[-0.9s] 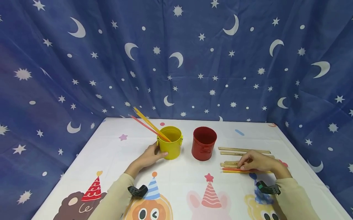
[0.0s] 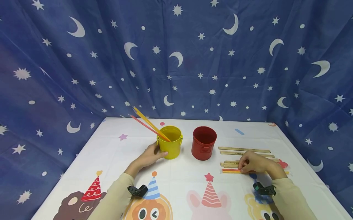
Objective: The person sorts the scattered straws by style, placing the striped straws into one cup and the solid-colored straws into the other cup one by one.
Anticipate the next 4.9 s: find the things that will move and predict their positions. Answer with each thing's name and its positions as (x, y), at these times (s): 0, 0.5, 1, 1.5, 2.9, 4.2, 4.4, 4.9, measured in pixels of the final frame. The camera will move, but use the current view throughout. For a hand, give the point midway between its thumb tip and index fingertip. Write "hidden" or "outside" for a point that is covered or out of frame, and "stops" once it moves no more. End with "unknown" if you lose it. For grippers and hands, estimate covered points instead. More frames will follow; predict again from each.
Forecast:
red wrapped straw: (252, 170) (249, 165) (246, 159) (240, 152) (201, 115) (168, 109) (167, 114) (161, 118)
right hand: (239, 171) (238, 164) (235, 154) (232, 146) (201, 106) (165, 103) (164, 107) (159, 114)

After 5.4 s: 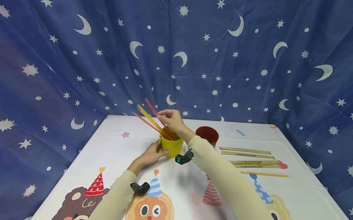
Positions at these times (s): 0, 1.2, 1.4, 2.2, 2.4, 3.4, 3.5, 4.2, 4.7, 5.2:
yellow wrapped straw: (256, 174) (256, 174) (256, 174) (256, 174) (256, 174) (254, 174) (254, 174) (253, 173) (249, 170) (245, 167)
right hand: (157, 116) (183, 131) (194, 135) (230, 148) (232, 157) (237, 173) (237, 173) (235, 172) (232, 166) (231, 162)

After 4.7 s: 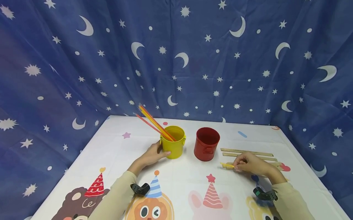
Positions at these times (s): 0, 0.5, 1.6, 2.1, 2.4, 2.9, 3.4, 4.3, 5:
yellow wrapped straw: (250, 172) (247, 169) (240, 156) (238, 144) (229, 134) (210, 117) (189, 103) (170, 116) (163, 119)
right hand: (234, 168) (232, 164) (232, 148) (237, 137) (230, 126) (210, 107) (191, 92) (167, 110) (163, 116)

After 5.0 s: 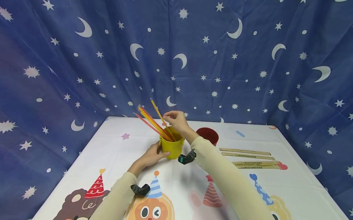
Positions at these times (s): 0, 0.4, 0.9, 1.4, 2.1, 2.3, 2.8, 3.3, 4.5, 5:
left hand: (168, 145) (168, 145) (168, 145) (167, 145) (159, 150) (157, 157) (172, 163) (191, 160) (201, 145) (202, 145)
right hand: (162, 117) (166, 118) (174, 123) (188, 131) (214, 135) (222, 136) (231, 135) (236, 136) (236, 145) (238, 149)

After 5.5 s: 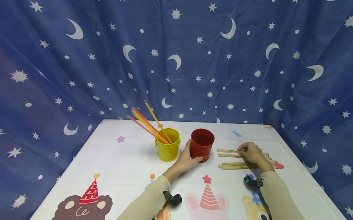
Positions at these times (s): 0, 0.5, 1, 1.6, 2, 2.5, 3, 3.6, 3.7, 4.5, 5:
brown paper-wrapped straw: (243, 152) (242, 143) (240, 139) (234, 133) (229, 125) (228, 122) (211, 126) (198, 137) (197, 137) (193, 136) (193, 136)
right hand: (238, 152) (239, 143) (239, 138) (234, 133) (228, 124) (227, 122) (210, 129) (198, 137) (198, 138) (220, 132) (229, 143)

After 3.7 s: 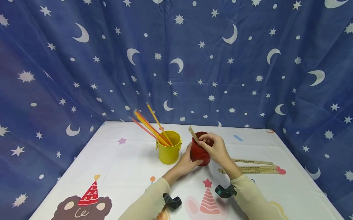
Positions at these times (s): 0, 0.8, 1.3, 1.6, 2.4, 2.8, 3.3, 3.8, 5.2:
brown paper-wrapped straw: (246, 161) (246, 161) (246, 161) (245, 161) (244, 160) (241, 154) (239, 145) (234, 138) (213, 129)
right hand: (199, 141) (222, 134) (230, 146) (236, 158) (239, 160) (237, 155) (237, 145) (233, 138) (213, 130)

